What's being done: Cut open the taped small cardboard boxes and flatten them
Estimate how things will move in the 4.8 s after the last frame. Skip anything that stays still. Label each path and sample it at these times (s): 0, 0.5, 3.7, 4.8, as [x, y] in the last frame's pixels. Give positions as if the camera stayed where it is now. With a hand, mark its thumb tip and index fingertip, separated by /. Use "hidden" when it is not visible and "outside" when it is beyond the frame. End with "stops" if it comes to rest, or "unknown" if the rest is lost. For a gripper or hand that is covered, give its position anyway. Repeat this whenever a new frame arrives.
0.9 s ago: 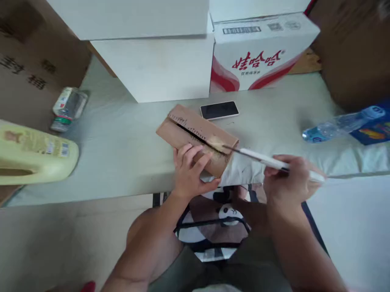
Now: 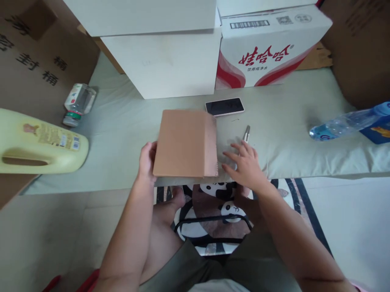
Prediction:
small brown cardboard box: [185, 144] [203, 137] outside hidden
left hand: [154, 141]/[163, 143] [167, 138]/[165, 135] [154, 135]/[165, 136] [114, 141]/[117, 144]
right hand: [223, 165]/[222, 155] [224, 173]/[222, 157] outside [126, 100]/[122, 98]

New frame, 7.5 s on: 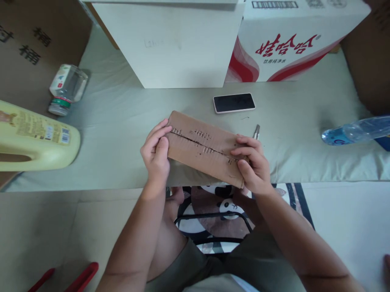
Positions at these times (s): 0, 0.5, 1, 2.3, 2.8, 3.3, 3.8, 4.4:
small brown cardboard box: [204, 150] [184, 139] [215, 115] [204, 154] [208, 155] [214, 157] [224, 154] [220, 155]
white utility knife: [256, 133] [256, 133] [256, 133] [256, 133] [254, 145] [319, 128] [279, 150] [251, 160]
left hand: [166, 137]/[172, 128] [136, 129]/[141, 124] [174, 129]/[185, 145] [177, 134]/[171, 122] [181, 134]/[175, 122] [185, 137]/[179, 123] [195, 140]/[186, 126] [194, 142]/[185, 126]
right hand: [237, 161]/[231, 152] [231, 157]/[215, 148] [231, 166]/[237, 134] [241, 155]/[227, 146] [250, 155]/[247, 143] [322, 145]/[322, 140] [288, 174]/[273, 166] [246, 163]/[237, 159]

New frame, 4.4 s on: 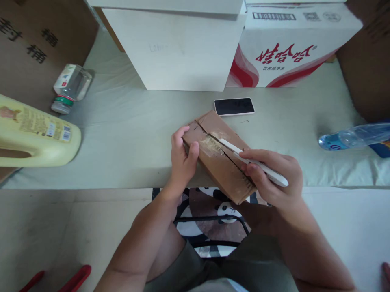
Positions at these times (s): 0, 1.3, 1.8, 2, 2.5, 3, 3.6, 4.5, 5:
white utility knife: [251, 161] [242, 162] [241, 163] [241, 162] [244, 165] [244, 166] [249, 167] [254, 164] [256, 167]
right hand: [246, 164]/[237, 160] [238, 167]/[227, 160] [239, 167]/[226, 162] [238, 167]/[226, 162] [245, 167]/[231, 165] [243, 168]/[229, 165] [251, 166]/[237, 166] [256, 162]/[240, 162] [256, 165]/[240, 165]

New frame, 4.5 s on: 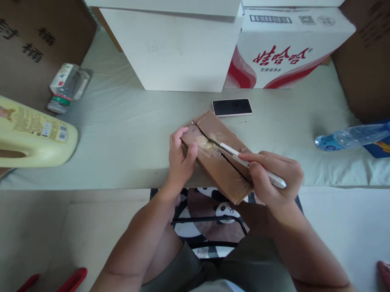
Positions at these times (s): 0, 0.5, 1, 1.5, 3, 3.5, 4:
white utility knife: [250, 164] [252, 167] [251, 165] [255, 172] [256, 178] [267, 181] [273, 196]
left hand: [194, 144]/[185, 129] [193, 144]/[186, 129] [194, 144]/[186, 129] [208, 165]/[215, 149] [213, 172]/[218, 155] [210, 176]/[218, 151] [202, 183]/[208, 150]
right hand: [252, 162]/[237, 162] [253, 165]/[237, 166] [248, 164]/[233, 165] [257, 169]/[240, 171] [251, 172]/[239, 177] [270, 176]/[254, 181] [283, 202]/[262, 201]

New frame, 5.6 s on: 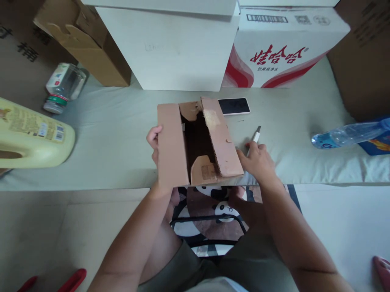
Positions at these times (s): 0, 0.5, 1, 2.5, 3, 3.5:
small brown cardboard box: [198, 143] [186, 131] [207, 122] [208, 134] [201, 150] [209, 166]
left hand: [166, 140]/[161, 129] [143, 136]/[152, 124] [169, 134]/[168, 126] [163, 129]/[160, 127] unknown
right hand: [237, 150]/[245, 146] [230, 151]/[225, 161] [245, 143]/[229, 139] [252, 144]/[245, 152] [259, 152]/[253, 163] [257, 149]/[245, 153]

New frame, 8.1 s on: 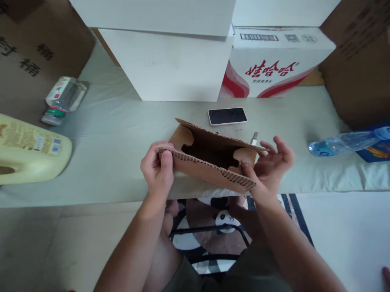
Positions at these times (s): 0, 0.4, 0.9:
left hand: [166, 148]/[174, 152] [175, 146]/[178, 138] [170, 146]/[179, 141]
right hand: [245, 163]/[273, 142] [260, 172]/[238, 162] [249, 169]/[241, 151]

